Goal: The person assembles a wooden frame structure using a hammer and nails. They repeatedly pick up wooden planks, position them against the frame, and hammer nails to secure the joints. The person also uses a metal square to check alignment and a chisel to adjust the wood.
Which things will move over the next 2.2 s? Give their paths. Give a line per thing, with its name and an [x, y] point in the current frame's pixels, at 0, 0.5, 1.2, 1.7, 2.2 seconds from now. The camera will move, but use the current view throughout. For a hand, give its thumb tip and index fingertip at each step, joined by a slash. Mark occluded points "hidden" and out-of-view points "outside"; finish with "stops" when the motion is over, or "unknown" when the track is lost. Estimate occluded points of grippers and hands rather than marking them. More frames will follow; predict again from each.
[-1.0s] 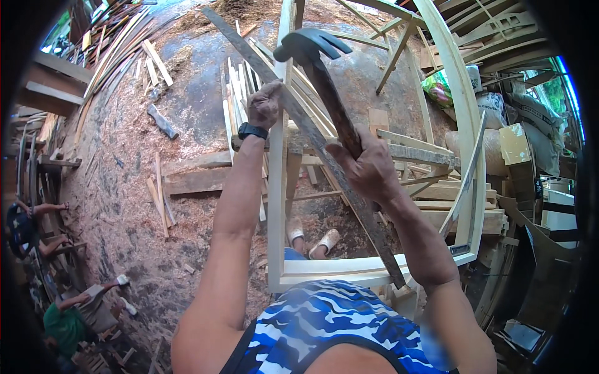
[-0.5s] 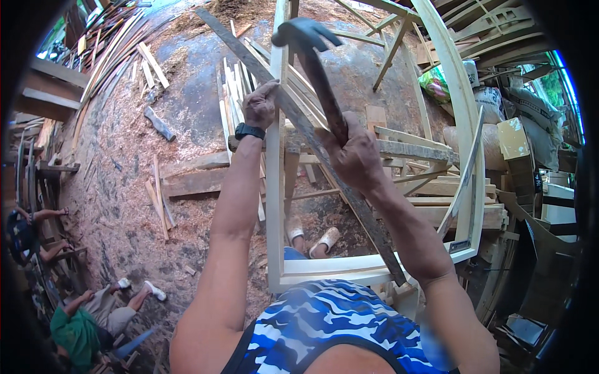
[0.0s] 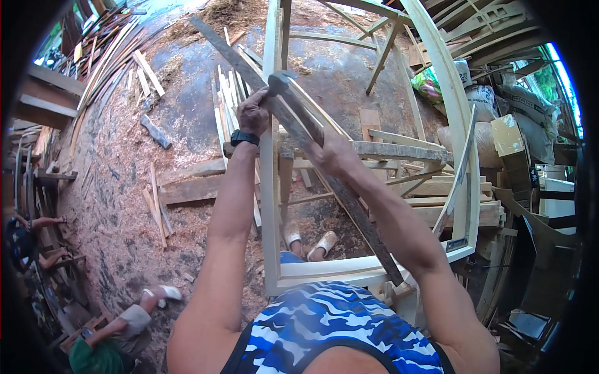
claw hammer: [296, 105] [355, 149] [354, 149] [349, 141] [349, 141]
left hand: [268, 96]/[269, 91] [248, 126]/[244, 120] [241, 190]/[240, 188] [239, 198]/[235, 187] [335, 258]/[336, 247]
right hand: [307, 139]/[321, 139] [377, 171]/[384, 165] [382, 154]/[382, 141] [459, 201]/[470, 192] [446, 240]/[445, 233]

